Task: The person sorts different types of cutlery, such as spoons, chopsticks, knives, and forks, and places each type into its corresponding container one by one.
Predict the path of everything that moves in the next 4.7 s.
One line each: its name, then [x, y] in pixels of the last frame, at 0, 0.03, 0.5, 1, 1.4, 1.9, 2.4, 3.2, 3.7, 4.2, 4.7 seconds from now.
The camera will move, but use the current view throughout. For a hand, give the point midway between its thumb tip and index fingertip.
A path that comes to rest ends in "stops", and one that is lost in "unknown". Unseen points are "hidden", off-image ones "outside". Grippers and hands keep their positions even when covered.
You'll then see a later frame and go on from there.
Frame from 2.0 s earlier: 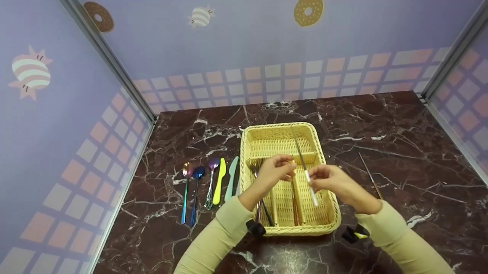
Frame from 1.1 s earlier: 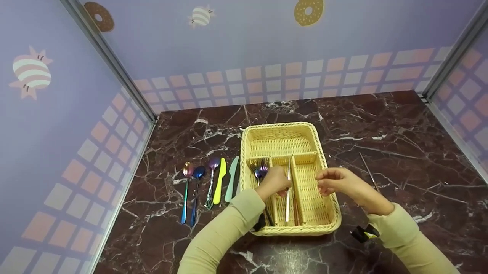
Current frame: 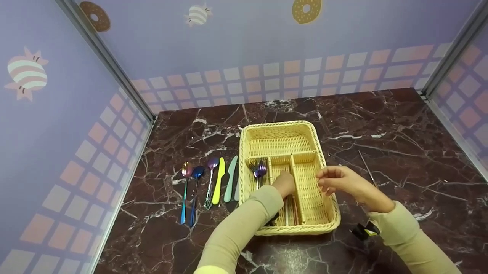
metal chopstick with brown handle: [369, 173] [369, 173] [369, 173] [372, 178] [371, 177] [370, 175] [350, 159] [281, 171] [282, 187] [283, 202] [287, 204]
left hand: [284, 175] [284, 175] [265, 159] [211, 182] [210, 189] [211, 190] [234, 178] [285, 172] [280, 180] [285, 184] [288, 180]
right hand: [315, 178] [315, 178] [343, 168] [379, 189] [376, 191] [377, 192] [347, 173] [290, 193] [301, 175] [302, 176] [305, 177]

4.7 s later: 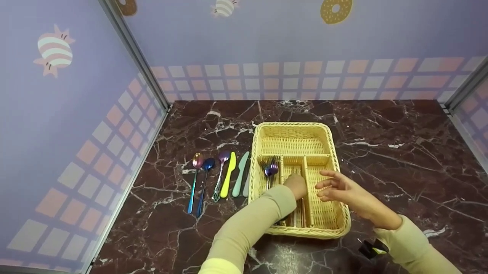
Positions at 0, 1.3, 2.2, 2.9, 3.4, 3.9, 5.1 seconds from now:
iridescent pink-gold spoon: [194, 181] [195, 177] hidden [293, 164] [310, 175] [323, 188] hidden
left hand: [298, 181] [191, 186] unknown
right hand: [318, 180] [361, 176] [360, 178] [308, 166] [307, 167] [317, 179] unknown

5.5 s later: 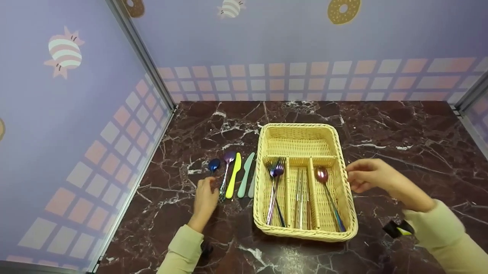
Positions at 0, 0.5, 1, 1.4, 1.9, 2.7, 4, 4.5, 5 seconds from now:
dark blue spoon: [211, 180] [209, 187] [209, 187] [209, 187] [252, 159] [310, 167] [330, 203] stops
left hand: [215, 181] [204, 197] [203, 200] [206, 198] [251, 178] [302, 185] [243, 181] [227, 180] [218, 184]
right hand: [343, 171] [362, 181] [364, 179] [361, 179] [331, 168] [303, 153] [319, 188] [324, 172] [352, 163]

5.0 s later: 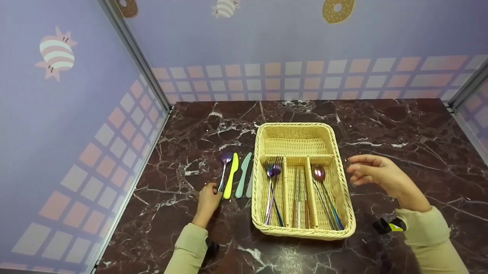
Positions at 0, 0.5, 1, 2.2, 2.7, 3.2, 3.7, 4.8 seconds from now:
purple spoon with ornate handle: [223, 176] [224, 174] [226, 164] [322, 167] [329, 187] [326, 195] stops
left hand: [215, 185] [218, 185] [224, 177] [300, 190] [274, 182] [266, 182] [253, 180] [227, 185]
right hand: [349, 162] [350, 169] [345, 171] [317, 161] [323, 187] [322, 189] [322, 190] [354, 165]

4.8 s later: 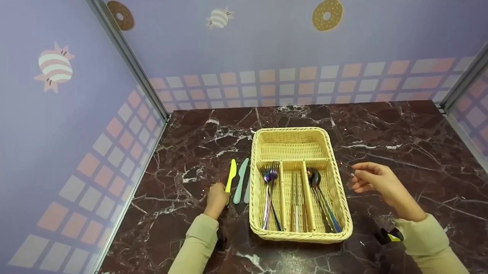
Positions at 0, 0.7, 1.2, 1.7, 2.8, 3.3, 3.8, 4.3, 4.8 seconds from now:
yellow plastic knife: [230, 181] [230, 172] [273, 151] [286, 148] [285, 141] [283, 150] [290, 149] [284, 151] [284, 151]
left hand: [224, 191] [229, 182] [271, 168] [287, 164] [259, 169] [239, 179] [227, 184] [227, 186] [228, 188]
right hand: [349, 167] [345, 168] [301, 167] [289, 167] [306, 141] [304, 140] [304, 143] [301, 138] [301, 158]

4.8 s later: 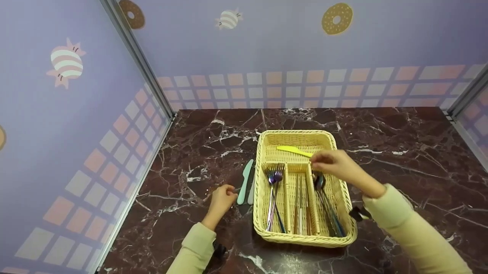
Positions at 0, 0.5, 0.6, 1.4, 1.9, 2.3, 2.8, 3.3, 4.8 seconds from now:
mint green plastic knife: [245, 182] [247, 180] [246, 179] [248, 159] [297, 153] [299, 155] [304, 136] [292, 155] [296, 160]
left hand: [233, 189] [239, 192] [238, 192] [242, 174] [287, 175] [291, 179] [256, 184] [246, 188] [248, 192]
right hand: [307, 161] [314, 179] [314, 180] [312, 177] [292, 156] [294, 153] [301, 135] [298, 155] [316, 146]

